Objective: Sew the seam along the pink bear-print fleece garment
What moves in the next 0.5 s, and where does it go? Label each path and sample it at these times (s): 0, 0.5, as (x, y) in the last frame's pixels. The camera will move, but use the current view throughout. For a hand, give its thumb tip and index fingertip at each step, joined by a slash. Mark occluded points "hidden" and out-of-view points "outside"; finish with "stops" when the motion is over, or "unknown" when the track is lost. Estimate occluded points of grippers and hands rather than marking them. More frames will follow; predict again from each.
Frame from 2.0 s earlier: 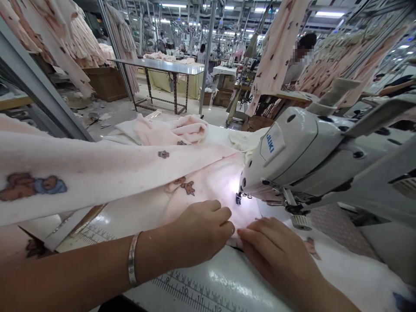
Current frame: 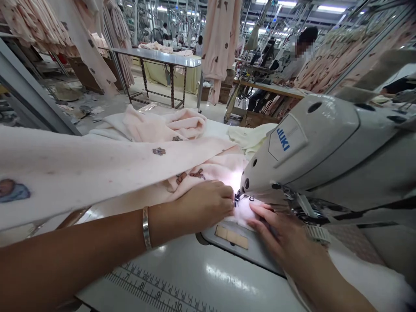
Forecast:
pink bear-print fleece garment: (179, 172) (169, 186)
right hand: (257, 223)/(252, 209) (264, 223)/(263, 213)

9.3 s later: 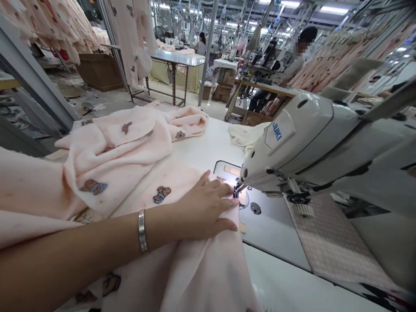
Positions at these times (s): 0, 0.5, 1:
pink bear-print fleece garment: (153, 186) (159, 204) (157, 219)
left hand: (238, 227)/(238, 205) (243, 284)/(238, 238) (227, 215)/(231, 190)

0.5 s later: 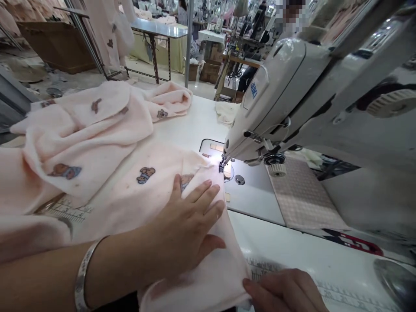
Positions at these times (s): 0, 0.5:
pink bear-print fleece garment: (143, 182) (144, 197)
left hand: (226, 240)/(223, 205) (213, 186)/(217, 164)

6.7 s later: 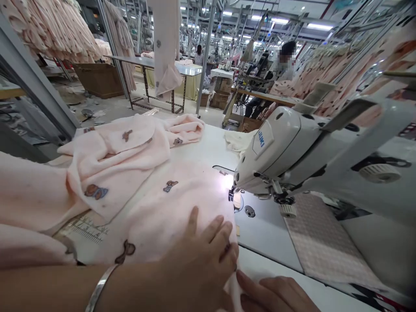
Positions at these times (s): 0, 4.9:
pink bear-print fleece garment: (153, 204) (150, 171)
left hand: (244, 293)/(238, 239) (212, 207)/(210, 207)
right hand: (247, 297)/(244, 272) (211, 293)/(203, 273)

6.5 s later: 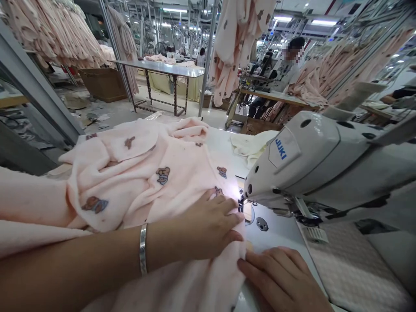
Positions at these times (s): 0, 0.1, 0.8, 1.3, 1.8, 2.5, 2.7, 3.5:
pink bear-print fleece garment: (162, 199) (163, 201) (160, 184) (121, 209) (136, 220) (149, 217) (145, 208) (158, 180)
left hand: (242, 237)/(243, 221) (240, 237)/(239, 224) (238, 190)/(235, 174) (211, 247)/(221, 214) (138, 265)/(163, 235) (235, 276)/(235, 260) (233, 247)/(237, 235) (221, 220)/(224, 209)
right hand: (253, 277)/(245, 250) (252, 273)/(245, 247) (253, 235)/(240, 220) (185, 173)/(184, 160) (293, 305)/(265, 276) (261, 223)/(256, 225) (256, 208)/(256, 208) unknown

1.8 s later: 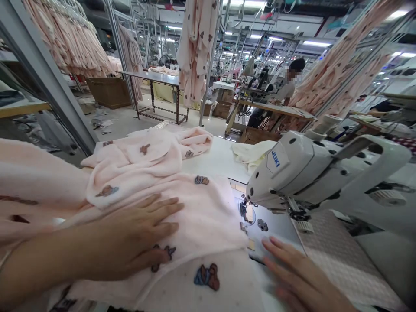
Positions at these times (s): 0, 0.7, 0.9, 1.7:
pink bear-print fleece garment: (156, 217) (165, 215) (160, 207) (171, 183)
left hand: (160, 253)/(178, 230) (241, 265)/(240, 253) (238, 242)/(240, 233) (227, 219)/(229, 210)
right hand: (290, 290)/(266, 265) (261, 222)/(257, 225) (257, 210)/(257, 211) unknown

